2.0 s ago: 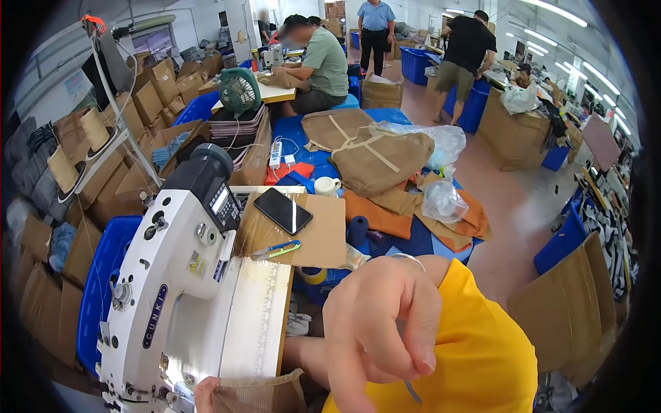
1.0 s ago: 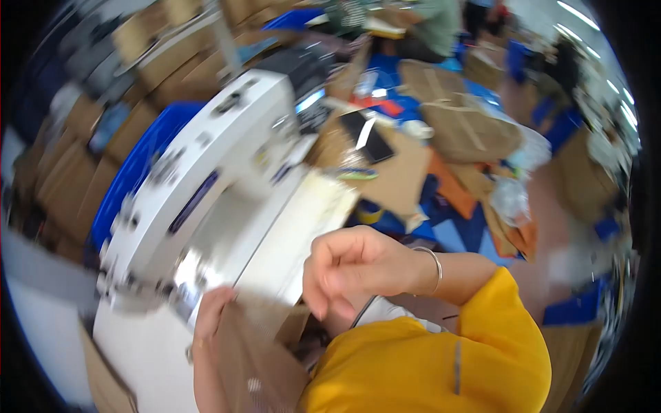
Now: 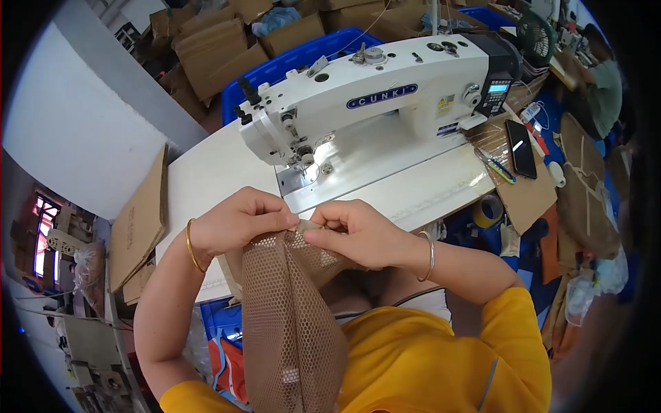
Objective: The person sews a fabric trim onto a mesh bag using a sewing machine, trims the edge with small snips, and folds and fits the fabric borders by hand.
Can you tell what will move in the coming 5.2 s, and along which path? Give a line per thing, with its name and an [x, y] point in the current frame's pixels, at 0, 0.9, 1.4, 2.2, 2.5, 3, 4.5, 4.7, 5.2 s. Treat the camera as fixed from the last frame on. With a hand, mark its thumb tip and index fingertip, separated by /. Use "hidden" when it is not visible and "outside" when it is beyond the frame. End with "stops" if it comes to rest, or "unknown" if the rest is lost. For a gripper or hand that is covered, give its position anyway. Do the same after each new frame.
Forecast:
brown mesh bag with beige trim: [289, 315] [318, 315] [349, 280] [450, 270] [453, 271] [448, 273] [444, 273] [454, 270] [451, 262]
left hand: [297, 222]/[290, 240] [344, 209]/[343, 230] [355, 215]/[352, 227] [434, 231]/[430, 241] [437, 224]/[432, 234] [429, 233]/[428, 244] [427, 240]/[428, 246] [442, 241]/[443, 248] [443, 240]/[440, 245]
right hand: [308, 240]/[318, 243] [368, 239]/[355, 224] [390, 232]/[384, 214] [460, 248]/[458, 256] [460, 244]/[456, 254] [454, 248]/[451, 259] [522, 258]/[512, 261] [603, 281]/[598, 280] unknown

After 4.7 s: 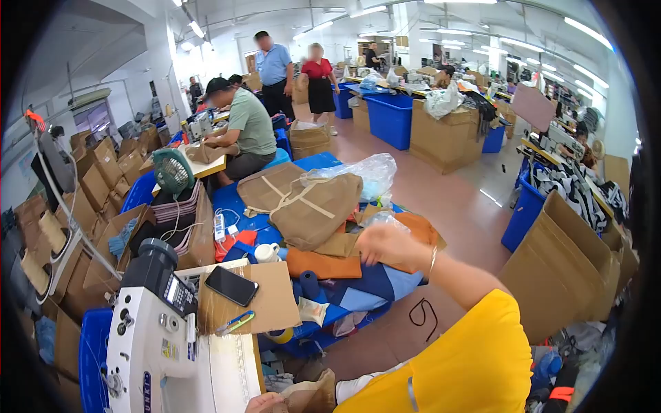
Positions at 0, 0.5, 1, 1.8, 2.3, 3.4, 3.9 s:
brown mesh bag with beige trim: [308, 396] [301, 397] outside outside outside outside outside
left hand: [279, 403]/[285, 402] [279, 400]/[283, 403] [267, 410]/[274, 412] outside outside outside outside
right hand: [362, 242]/[359, 247] [477, 116]/[479, 114] [280, 372]/[276, 372] outside outside outside outside

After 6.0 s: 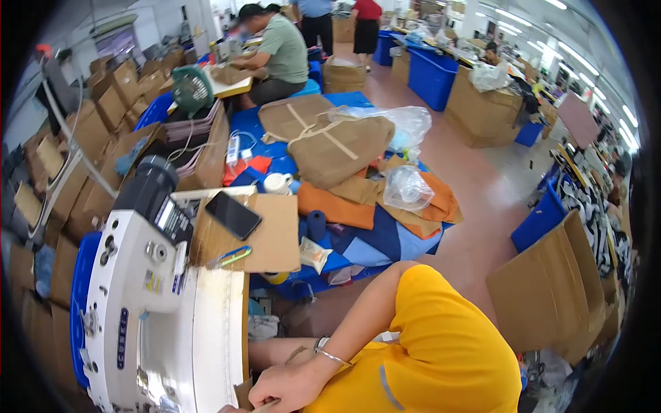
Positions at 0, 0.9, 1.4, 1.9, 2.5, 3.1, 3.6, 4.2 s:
brown mesh bag with beige trim: [248, 399] outside outside outside [247, 407] outside outside outside
right hand: outside/[271, 408] outside outside outside outside outside outside outside

